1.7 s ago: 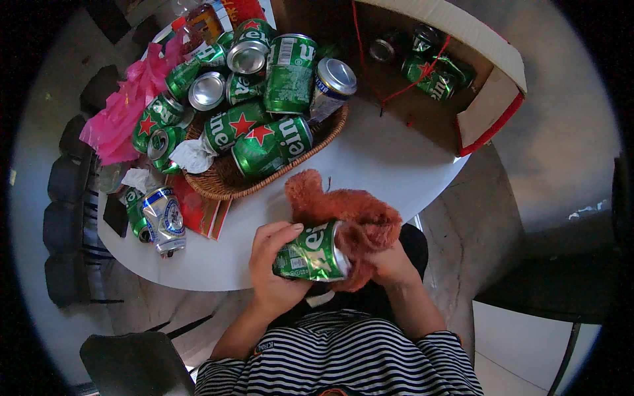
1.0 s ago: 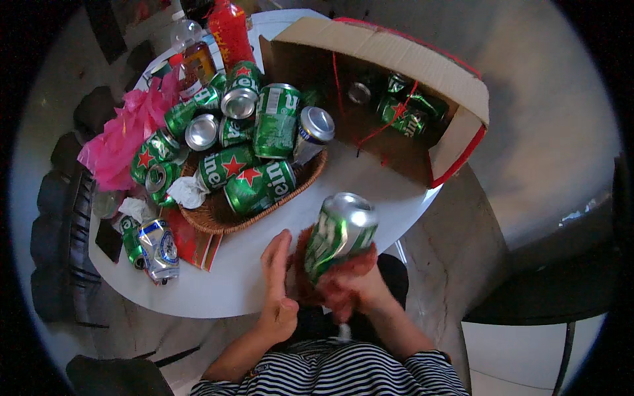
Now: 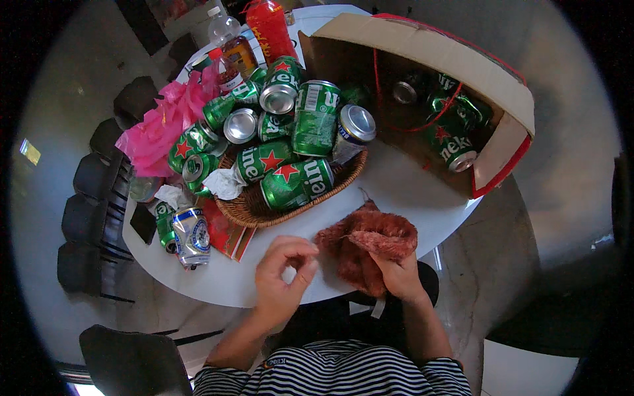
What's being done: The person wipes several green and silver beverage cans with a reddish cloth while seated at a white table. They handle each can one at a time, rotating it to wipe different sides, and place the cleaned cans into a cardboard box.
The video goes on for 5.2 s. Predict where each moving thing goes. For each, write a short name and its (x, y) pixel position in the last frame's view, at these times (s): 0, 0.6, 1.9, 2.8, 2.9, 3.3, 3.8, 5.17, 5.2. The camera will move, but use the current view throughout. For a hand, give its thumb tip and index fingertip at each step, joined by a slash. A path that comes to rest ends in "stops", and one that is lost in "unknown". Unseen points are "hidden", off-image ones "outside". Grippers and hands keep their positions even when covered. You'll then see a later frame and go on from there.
reddish fluffy cloth: (369, 243) (368, 242) (393, 218) (406, 222) (408, 221) (413, 217) (412, 217) (383, 261) (383, 260)
green Heineken can: (316, 119) (320, 112) (380, 235) (384, 222) (383, 222) (391, 232) (386, 230) (361, 230) (362, 230)
left hand: (314, 262)/(313, 250) (331, 137)/(300, 93) (364, 233)/(373, 218) (376, 240)/(368, 210) (375, 238)/(367, 211) (372, 230)/(384, 232) (363, 227)/(385, 244) (370, 257)/(357, 201) (370, 254)/(356, 201)
right hand: (369, 245)/(361, 230) (367, 245)/(360, 230) (390, 242)/(390, 199) (399, 225)/(395, 190) (403, 228)/(395, 196) (415, 233)/(398, 209) (407, 227)/(400, 203) (354, 267)/(379, 206) (350, 269)/(375, 208)

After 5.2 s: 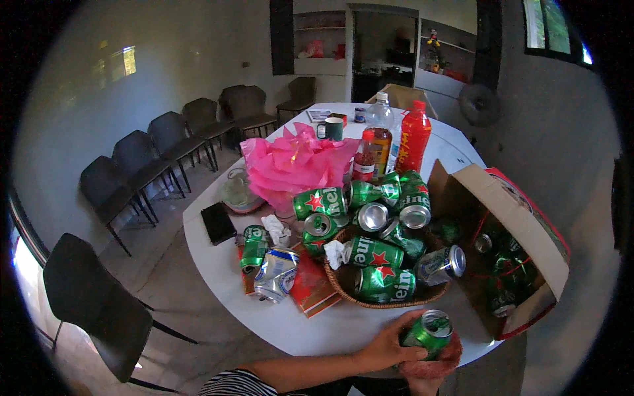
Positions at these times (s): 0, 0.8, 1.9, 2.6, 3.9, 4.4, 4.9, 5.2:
reddish fluffy cloth: (438, 358) (452, 340) (446, 353) (472, 346) (469, 351) (468, 349) (468, 351) (458, 345)
green Heineken can: (428, 335) (425, 358) (428, 328) (442, 353) (442, 345) (441, 343) (443, 345) (434, 367)
left hand: (424, 353)/(427, 313) (431, 348)/(431, 327) (422, 325)/(423, 312) (428, 378)/(441, 339) (426, 343)/(432, 333) (426, 373)/(434, 331) (428, 377)/(433, 335) (420, 371)/(429, 372)
right hand: (414, 358)/(447, 323) (434, 359)/(449, 317) (394, 390)/(436, 332) (440, 377)/(464, 339) (443, 353)/(472, 316) (433, 355)/(477, 320) (439, 368)/(469, 316) (453, 365)/(473, 320)

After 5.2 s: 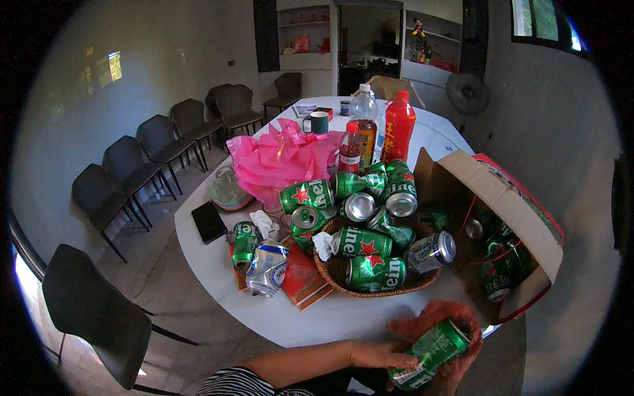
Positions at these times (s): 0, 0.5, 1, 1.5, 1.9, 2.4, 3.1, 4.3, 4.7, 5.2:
reddish fluffy cloth: (451, 332) (476, 336) (437, 320) (468, 337) (437, 339) (443, 343) (446, 328) (486, 300) (448, 321) (438, 313)
green Heineken can: (429, 354) (434, 340) (427, 355) (420, 340) (405, 314) (410, 319) (401, 349) hidden (517, 258) (517, 258)
left hand: (416, 359)/(426, 360) (423, 333)/(432, 332) (416, 331)/(427, 358) (422, 357)/(423, 324) (404, 314)/(410, 311) (414, 315)/(419, 321) (405, 349)/(420, 322) (417, 349)/(425, 334) (413, 337)/(427, 326) (432, 261)/(442, 227)
right hand: (446, 351)/(465, 306) (465, 346)/(478, 318) (468, 338)/(473, 301) (457, 336)/(463, 324) (390, 349)/(424, 319) (392, 355)/(428, 323) (433, 349)/(443, 328) (500, 301)/(496, 289) (426, 332)/(436, 311) (420, 321)/(432, 301)

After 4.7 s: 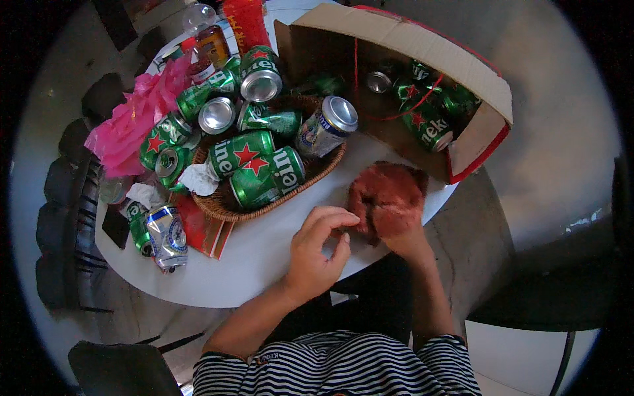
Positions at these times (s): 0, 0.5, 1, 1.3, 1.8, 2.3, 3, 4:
reddish fluffy cloth: (386, 198) (368, 194) (420, 217) (370, 218) (389, 222) (408, 236) (404, 204) (398, 234)
silver and blue can: (327, 126) (327, 123) (339, 202) (330, 212) (346, 231) (350, 218) (363, 243) (360, 233)
left hand: (346, 237)/(354, 220) (328, 136)/(322, 90) (349, 224)/(345, 181) (349, 253)/(349, 200) (358, 252)/(364, 209) (358, 244)/(353, 182) (364, 256)/(371, 206) (366, 258)/(369, 203)
right hand: (366, 220)/(366, 191) (350, 211)/(354, 182) (412, 236)/(438, 193) (353, 253)/(384, 180) (380, 241)/(384, 210) (376, 274)/(395, 213) (404, 207)/(410, 181) (394, 250)/(390, 201)

